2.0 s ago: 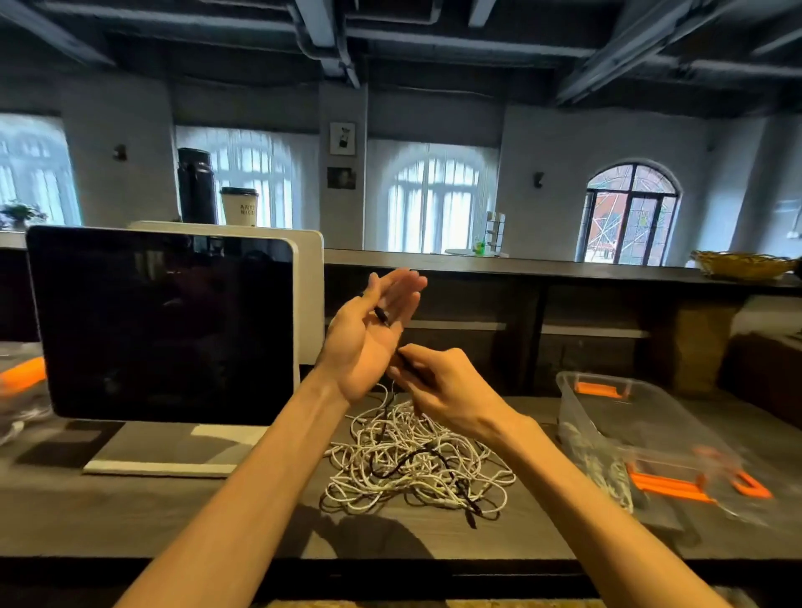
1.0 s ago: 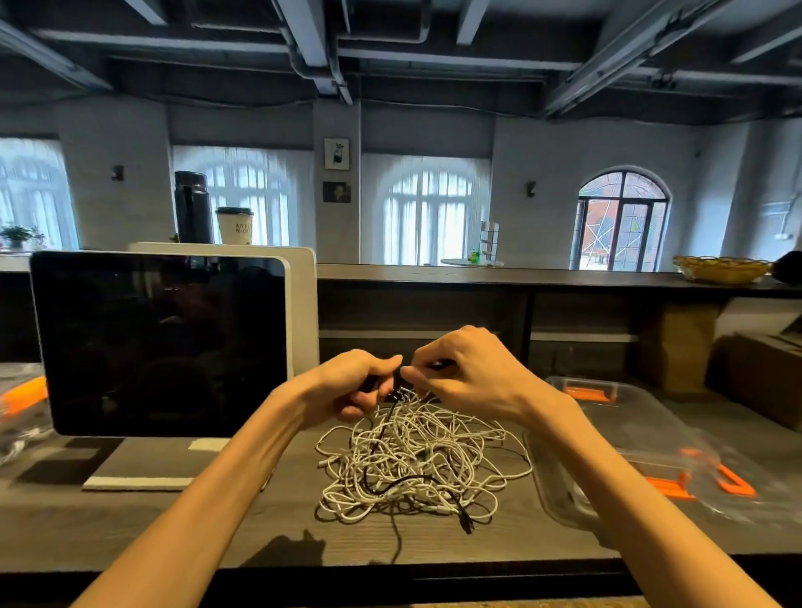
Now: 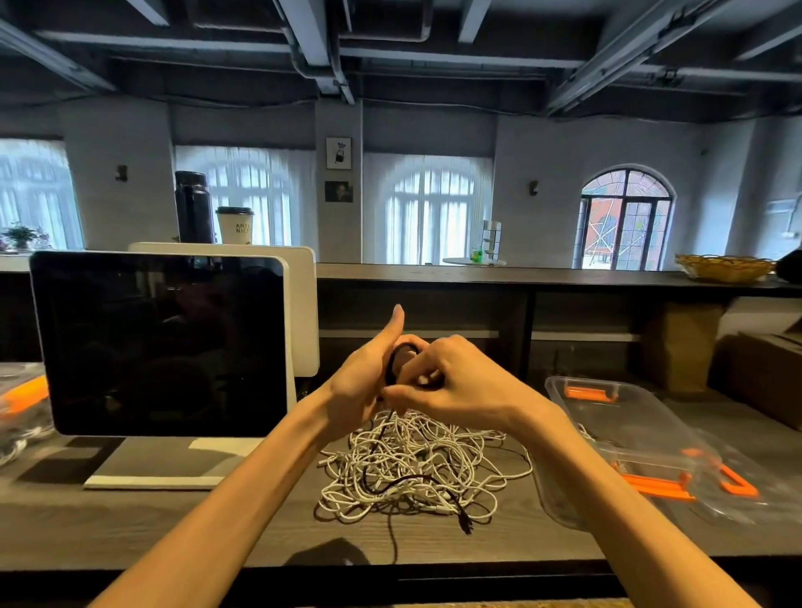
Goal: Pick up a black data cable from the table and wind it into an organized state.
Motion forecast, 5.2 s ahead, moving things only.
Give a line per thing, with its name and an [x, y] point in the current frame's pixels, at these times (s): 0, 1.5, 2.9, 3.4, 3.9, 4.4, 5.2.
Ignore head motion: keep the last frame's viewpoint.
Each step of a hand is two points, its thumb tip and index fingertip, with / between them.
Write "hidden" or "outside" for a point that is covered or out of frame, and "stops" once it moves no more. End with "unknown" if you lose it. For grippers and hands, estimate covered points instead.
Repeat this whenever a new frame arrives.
black data cable: [400, 364] [375, 331] [365, 342] [394, 388] [435, 385] [428, 388] [375, 357]
left hand: [404, 308]/[431, 369] [318, 269]/[352, 301] [367, 257]/[381, 303] [384, 275]/[407, 378] [460, 412]/[465, 394] [454, 357]/[470, 391] [373, 309]/[401, 333]
right hand: [382, 391]/[392, 404] [394, 364]/[383, 389] [364, 381]/[392, 399] [373, 368]/[391, 352] [413, 360]/[411, 358] [440, 329]/[441, 345] [388, 491]/[381, 481]

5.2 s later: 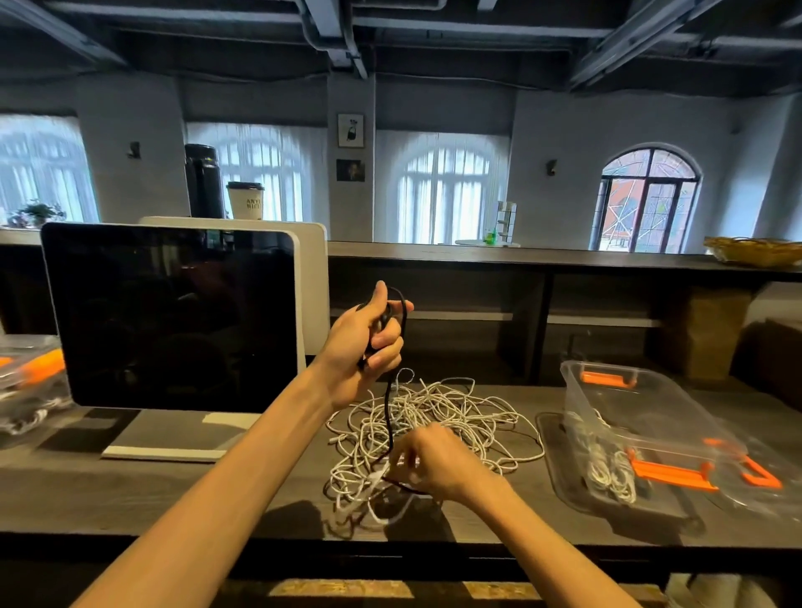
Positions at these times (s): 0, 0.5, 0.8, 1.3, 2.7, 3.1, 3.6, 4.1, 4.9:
black data cable: [386, 336] [346, 323] [340, 322] [342, 284] [355, 314] [358, 308] [379, 353] [356, 345] [339, 336]
left hand: [384, 287]/[413, 312] [369, 286]/[370, 308] [364, 289]/[362, 314] [342, 252]/[371, 273] [342, 246]/[365, 275] [385, 278]/[384, 322] [414, 337]/[400, 365] [376, 317]/[384, 337] [336, 304]/[351, 314]
right hand: [397, 470]/[390, 460] [403, 374]/[398, 376] [423, 388]/[418, 386] [380, 311]/[376, 332] [369, 351]/[383, 367] [411, 354]/[405, 368] [414, 345]/[411, 361] [413, 372]/[410, 374] [463, 356]/[460, 362]

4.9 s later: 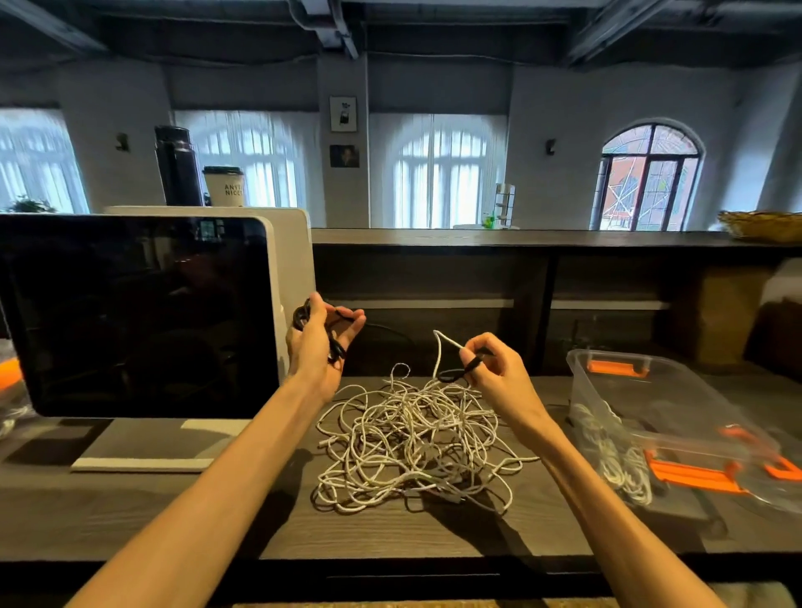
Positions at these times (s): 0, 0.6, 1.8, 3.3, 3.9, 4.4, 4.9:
black data cable: [323, 332] [355, 305] [389, 305] [417, 372] [435, 380] [437, 373] [448, 391]
left hand: [320, 297]/[336, 307] [374, 285]/[385, 301] [411, 245]/[424, 282] [457, 419]/[479, 384] [470, 445]/[479, 433] [437, 416]/[442, 402] [440, 454]/[435, 427]
right hand: [463, 351]/[460, 357] [466, 359]/[463, 361] [420, 283]/[402, 276] [391, 338]/[407, 332] [407, 346]/[424, 375] [417, 341]/[441, 362] [411, 343]/[415, 347]

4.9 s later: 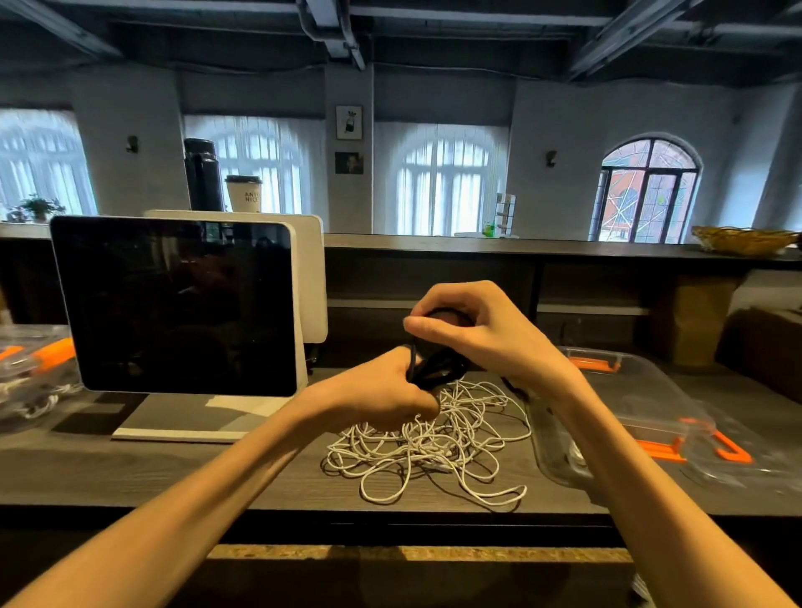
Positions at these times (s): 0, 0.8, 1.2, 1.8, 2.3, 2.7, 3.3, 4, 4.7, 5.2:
black data cable: [437, 360] [388, 328] [387, 346] [411, 345] [380, 338] [394, 371] [379, 339] [386, 342] [366, 334] [381, 346]
left hand: [430, 411]/[426, 388] [417, 309]/[406, 339] [417, 329]/[401, 369] [439, 360]/[421, 380] [407, 334]/[404, 343] [372, 298]/[415, 393] [403, 327]/[394, 356] [407, 344]/[433, 353] [373, 295]/[394, 335] [394, 312]/[414, 356]
right hand: [409, 322]/[413, 326] [397, 360]/[389, 363] [404, 360]/[396, 360] [419, 340]/[416, 353] [392, 371]/[381, 365] [382, 328]/[379, 320] [414, 313]/[412, 311] [408, 307]/[408, 304] [399, 311]/[378, 302] [408, 301]/[389, 323]

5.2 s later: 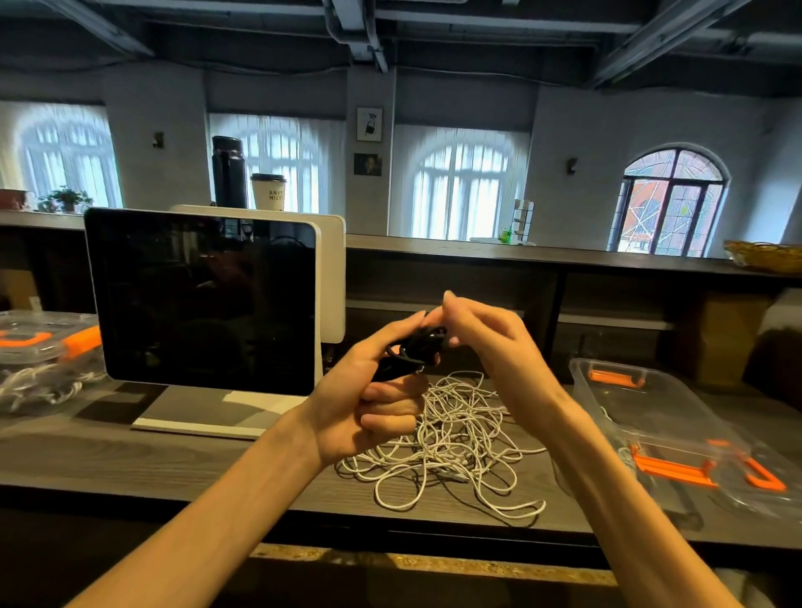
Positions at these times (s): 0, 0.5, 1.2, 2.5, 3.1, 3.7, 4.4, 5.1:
black data cable: [410, 352] [423, 389] [392, 344] [384, 333] [393, 330] [404, 338] [385, 317] [377, 303]
left hand: [424, 318]/[444, 365] [427, 318]/[429, 416] [422, 352]/[405, 366] [399, 320]/[424, 327] [402, 322]/[420, 337] [408, 318]/[420, 328] [383, 292]/[418, 319] [373, 276]/[397, 314]
right hand: [440, 308]/[418, 329] [423, 343]/[417, 351] [418, 345]/[410, 343] [425, 319]/[414, 312] [412, 336]/[434, 309] [417, 342]/[401, 323] [412, 322]/[396, 333] [390, 300]/[394, 331]

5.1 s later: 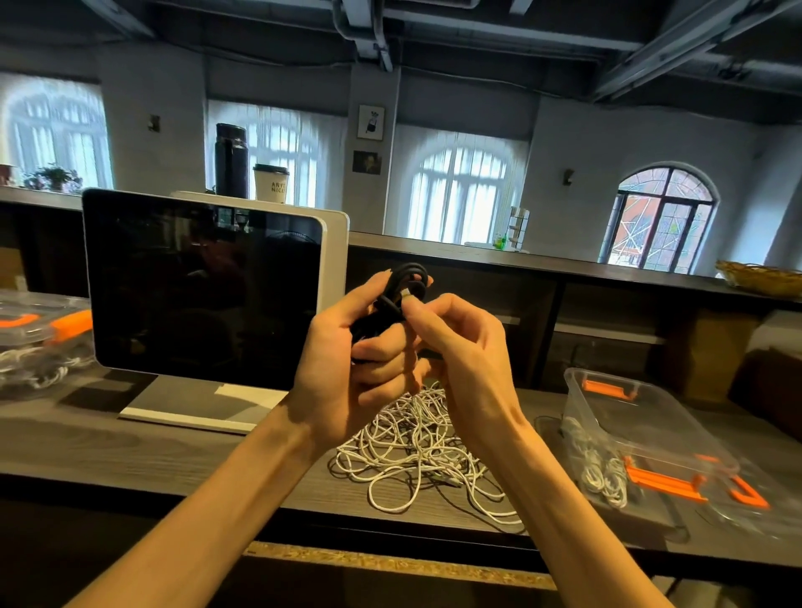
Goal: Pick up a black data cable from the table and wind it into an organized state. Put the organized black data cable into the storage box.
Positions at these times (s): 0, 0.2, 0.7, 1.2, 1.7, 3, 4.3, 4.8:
black data cable: [391, 303] [392, 316] [389, 320] [388, 337] [404, 338] [659, 399] [617, 435] [617, 435]
left hand: [388, 276]/[411, 316] [396, 280]/[414, 338] [386, 294]/[423, 283] [385, 318]/[417, 295] [402, 312]/[442, 343] [622, 378]/[626, 379] [501, 443]/[500, 429] [432, 461]/[437, 423]
right hand: [405, 302]/[406, 333] [405, 309]/[407, 332] [402, 315]/[401, 328] [403, 336]/[402, 336] [419, 335]/[433, 294] [635, 387]/[645, 374] [500, 469]/[504, 460] [452, 459]/[458, 469]

